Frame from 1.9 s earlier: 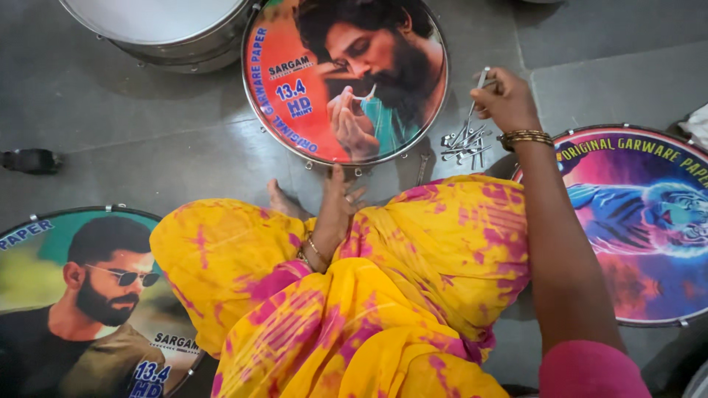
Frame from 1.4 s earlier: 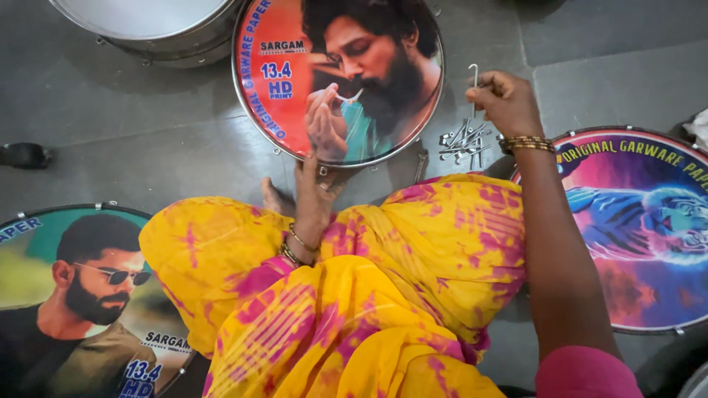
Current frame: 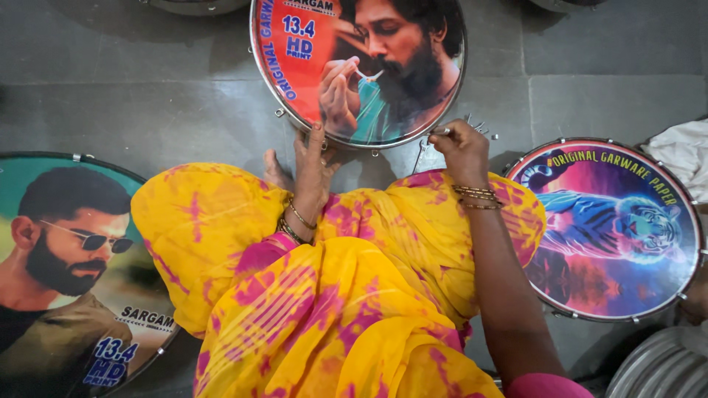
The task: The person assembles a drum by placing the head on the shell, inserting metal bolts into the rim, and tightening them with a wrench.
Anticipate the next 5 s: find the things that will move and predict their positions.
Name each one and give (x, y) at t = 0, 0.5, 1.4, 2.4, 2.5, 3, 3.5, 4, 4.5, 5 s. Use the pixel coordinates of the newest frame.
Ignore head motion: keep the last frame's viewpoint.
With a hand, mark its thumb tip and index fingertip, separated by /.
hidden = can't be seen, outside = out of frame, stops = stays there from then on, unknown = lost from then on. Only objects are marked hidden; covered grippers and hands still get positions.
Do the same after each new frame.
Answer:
left hand: (315, 129)/(310, 122) (316, 129)/(312, 122) (309, 128)/(308, 121) (224, 34)/(208, 25) (221, 4)/outside (221, 5)/outside (238, 16)/outside (240, 23)/outside (245, 31)/(241, 8) outside
right hand: (434, 137)/(436, 134) (431, 139)/(432, 137) (444, 132)/(444, 125) (464, 106)/(463, 104) (464, 102)/(462, 98) (461, 104)/(461, 90) (459, 101)/(456, 93) (458, 101)/(455, 91) (452, 100)/(459, 84) (457, 107)/(468, 92)

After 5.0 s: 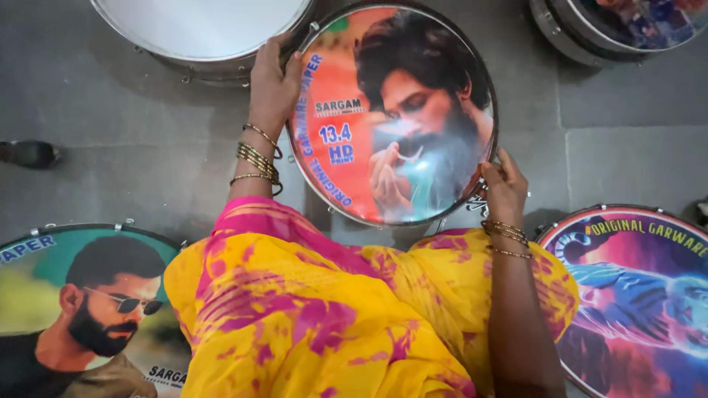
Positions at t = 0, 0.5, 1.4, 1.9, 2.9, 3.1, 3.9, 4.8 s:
drum with red portrait head: (392, 114) (392, 112) (392, 121) (390, 125) (377, 114) (377, 111) (415, 119) (421, 112)
metal hook bolt: hidden hidden hidden (492, 159) (483, 138) (479, 136) hidden hidden
left hand: (297, 53)/(287, 34) (310, 52)/(308, 29) (282, 89)/(287, 76) (280, 92)/(287, 97) (365, 105)/(360, 92) (506, 160)/(503, 138) (494, 174)/(515, 144) (484, 179)/(506, 152)
right hand: (486, 166)/(497, 151) (488, 162)/(494, 145) (510, 141)/(498, 132) (524, 146)/(491, 142) (496, 147)/(482, 153) (488, 151)/(477, 151) (530, 186)/(522, 178) (532, 135)/(537, 128)

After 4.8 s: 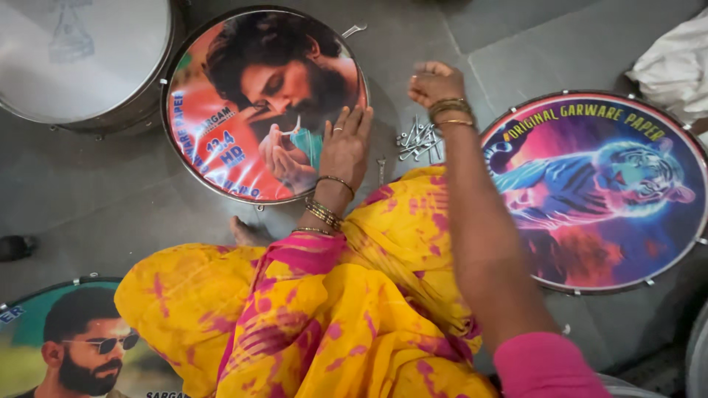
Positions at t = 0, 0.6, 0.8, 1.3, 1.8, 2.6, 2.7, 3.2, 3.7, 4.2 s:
right hand: (414, 80)/(415, 72) (374, 131)/(372, 126) (369, 131)/(369, 124) (372, 130)/(367, 128) (363, 134)/(362, 131) (367, 132)/(364, 127) (368, 133)/(364, 128) (370, 132)/(360, 122) (374, 130)/(362, 121) (369, 144)/(364, 125)

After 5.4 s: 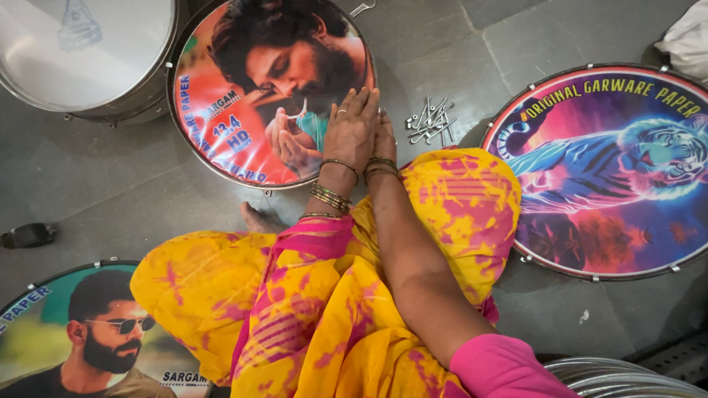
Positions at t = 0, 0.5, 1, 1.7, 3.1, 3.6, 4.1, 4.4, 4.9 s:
drum with red portrait head: (272, 87) (275, 90) (277, 89) (271, 88) (259, 95) stops
metal hook bolt: (379, 112) (381, 114) (380, 117) (367, 143) (347, 169) (349, 169) (347, 169) hidden hidden
left hand: (375, 120)/(374, 89) (379, 122)/(376, 91) (376, 124)/(376, 93) (350, 160)/(359, 125) (316, 178)/(333, 155) (318, 180)/(334, 157) (321, 177)/(331, 157) (319, 180)/(329, 158) (322, 184)/(330, 161)
right hand: (372, 117)/(374, 106) (379, 119)/(373, 111) (387, 116)/(368, 110) (373, 136)/(364, 143) (351, 159)/(347, 175) (353, 164)/(346, 173) (347, 156)/(343, 170) (346, 168)/(339, 173) (343, 158)/(334, 168)

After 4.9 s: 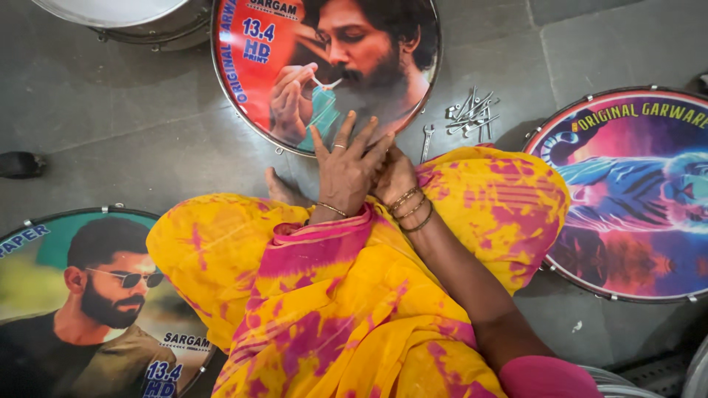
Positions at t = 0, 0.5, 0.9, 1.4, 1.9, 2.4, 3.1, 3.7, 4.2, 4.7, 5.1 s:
right hand: (386, 136)/(378, 145) (385, 143)/(371, 144) (385, 148)/(370, 148) (385, 145)/(372, 147) (375, 147)/(393, 146) (386, 157)/(407, 142) (383, 170)/(407, 149) (384, 160)/(409, 144) (393, 154)/(412, 144) (379, 159)/(388, 153) (379, 161)/(386, 155)

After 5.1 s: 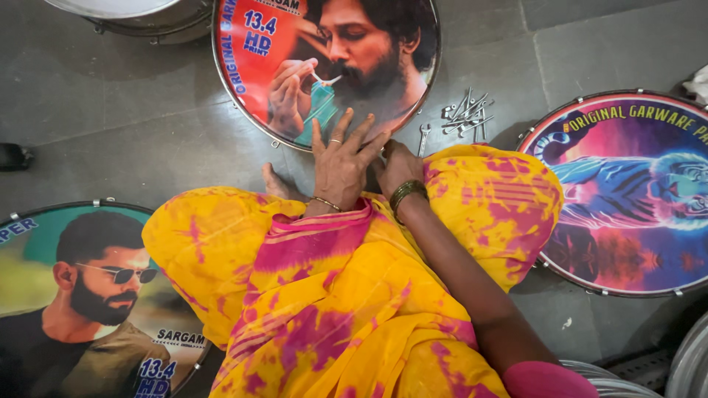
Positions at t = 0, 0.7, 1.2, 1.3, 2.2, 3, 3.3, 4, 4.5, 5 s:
metal hook bolt: hidden hidden hidden hidden hidden hidden hidden (452, 50) outside outside
left hand: (365, 152)/(385, 134) (366, 152)/(385, 133) (365, 151)/(385, 132) (365, 151)/(384, 133) (366, 151)/(385, 132) (364, 152)/(385, 132) (366, 152)/(387, 132) (332, 160)/(333, 128) (373, 148)/(374, 126) (370, 145)/(373, 127)
right hand: (377, 155)/(383, 149) (374, 150)/(379, 145) (377, 151)/(385, 146) (378, 148)/(384, 146) (374, 152)/(382, 151) (372, 149)/(379, 151) (378, 147)/(380, 146) (463, 88)/(471, 75) (480, 93)/(484, 87) (468, 89)/(479, 74)

